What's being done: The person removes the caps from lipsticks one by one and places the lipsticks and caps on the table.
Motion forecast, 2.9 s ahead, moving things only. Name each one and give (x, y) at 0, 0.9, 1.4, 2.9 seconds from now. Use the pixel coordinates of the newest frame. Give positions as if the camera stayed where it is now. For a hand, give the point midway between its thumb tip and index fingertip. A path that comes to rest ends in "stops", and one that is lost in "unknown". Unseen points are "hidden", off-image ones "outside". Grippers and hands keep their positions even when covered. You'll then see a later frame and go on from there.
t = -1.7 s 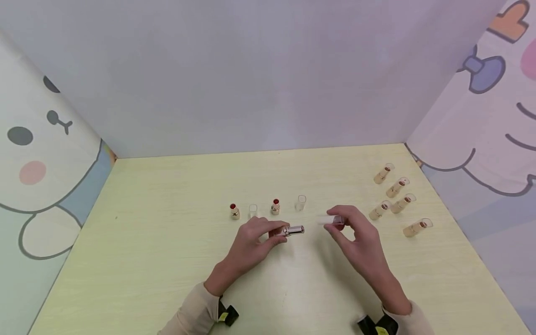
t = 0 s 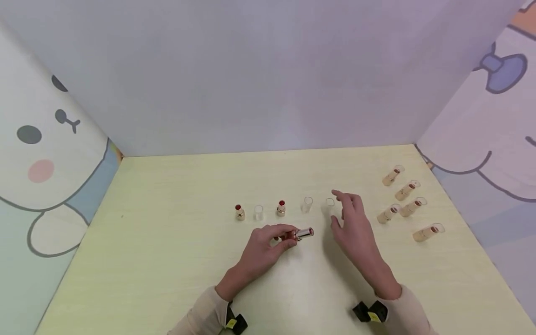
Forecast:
rose-gold lipstick tube: (298, 234) (305, 244) (320, 241) (352, 208)
left hand: (299, 244) (307, 251) (324, 248) (352, 215)
right hand: (336, 206) (310, 248) (326, 244) (355, 207)

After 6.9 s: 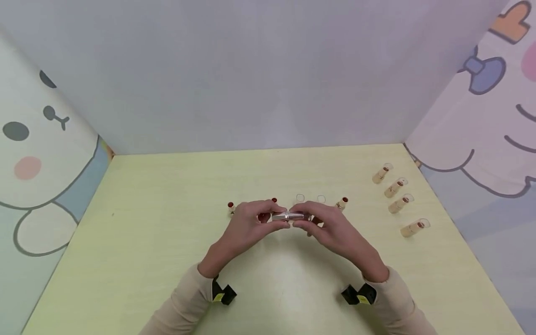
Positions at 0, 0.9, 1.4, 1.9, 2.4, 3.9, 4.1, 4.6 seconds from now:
rose-gold lipstick tube: (283, 217) (284, 215) (286, 217) (286, 218) (283, 215) (277, 205) stops
clear plastic lipstick cap: (297, 217) (299, 215) (300, 216) (301, 217) (305, 213) (310, 207) (310, 206) (307, 210)
left hand: (288, 225) (289, 224) (290, 223) (290, 223) (286, 221) (279, 211) stops
right hand: (292, 225) (293, 223) (294, 223) (293, 222) (298, 219) (308, 212) (309, 211) (301, 214)

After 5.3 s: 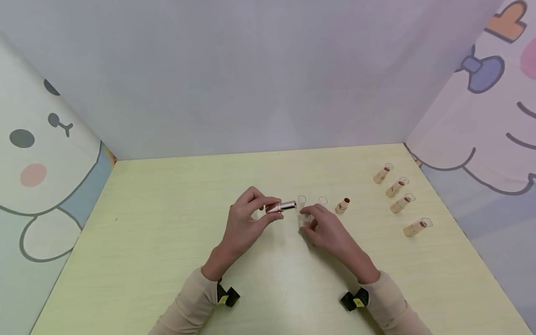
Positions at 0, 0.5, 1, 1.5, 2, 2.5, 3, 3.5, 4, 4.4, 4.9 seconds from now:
rose-gold lipstick tube: (280, 207) (283, 209) (286, 212) (283, 216) (282, 222) stops
left hand: (282, 212) (285, 215) (288, 220) (288, 223) (285, 229) (281, 226) (278, 230) (336, 243) (373, 239) (396, 229) (410, 231)
right hand: (302, 224) (297, 211) (294, 214) (284, 217) (281, 225) (280, 225) (290, 223) (336, 232) (395, 224) (425, 222) (424, 223)

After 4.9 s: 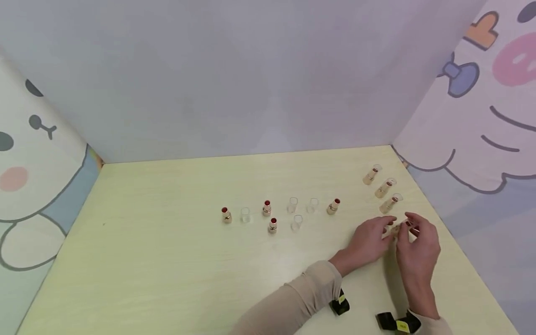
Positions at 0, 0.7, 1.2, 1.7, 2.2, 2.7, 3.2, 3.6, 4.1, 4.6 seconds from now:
rose-gold lipstick tube: (399, 230) (393, 228) (377, 216) (335, 208) (298, 217) (285, 208) (287, 207) (282, 202) (282, 198) (288, 202)
clear plastic lipstick cap: (408, 224) (405, 225) (395, 216) (352, 210) (316, 217) (303, 209) (305, 207) (316, 204) (320, 201) (322, 201)
left hand: (399, 229) (400, 230) (384, 218) (342, 212) (305, 220) (292, 214) (293, 214) (284, 207) (282, 205) (290, 210)
right hand: (412, 221) (409, 220) (400, 212) (350, 210) (312, 224) (297, 217) (298, 215) (309, 211) (317, 206) (320, 207)

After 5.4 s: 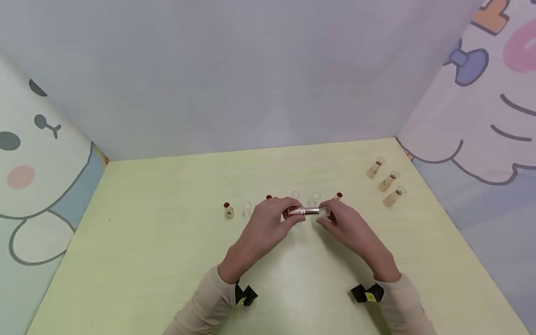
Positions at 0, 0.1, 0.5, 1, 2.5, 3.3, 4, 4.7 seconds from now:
rose-gold lipstick tube: (302, 211) (303, 211) (303, 212) (299, 209) (275, 210) (245, 227) stops
left hand: (305, 219) (305, 219) (305, 219) (301, 215) (275, 218) (247, 235) (241, 239) (278, 241)
right hand: (320, 218) (320, 219) (321, 225) (323, 213) (277, 213) (244, 231) (245, 229) (297, 240)

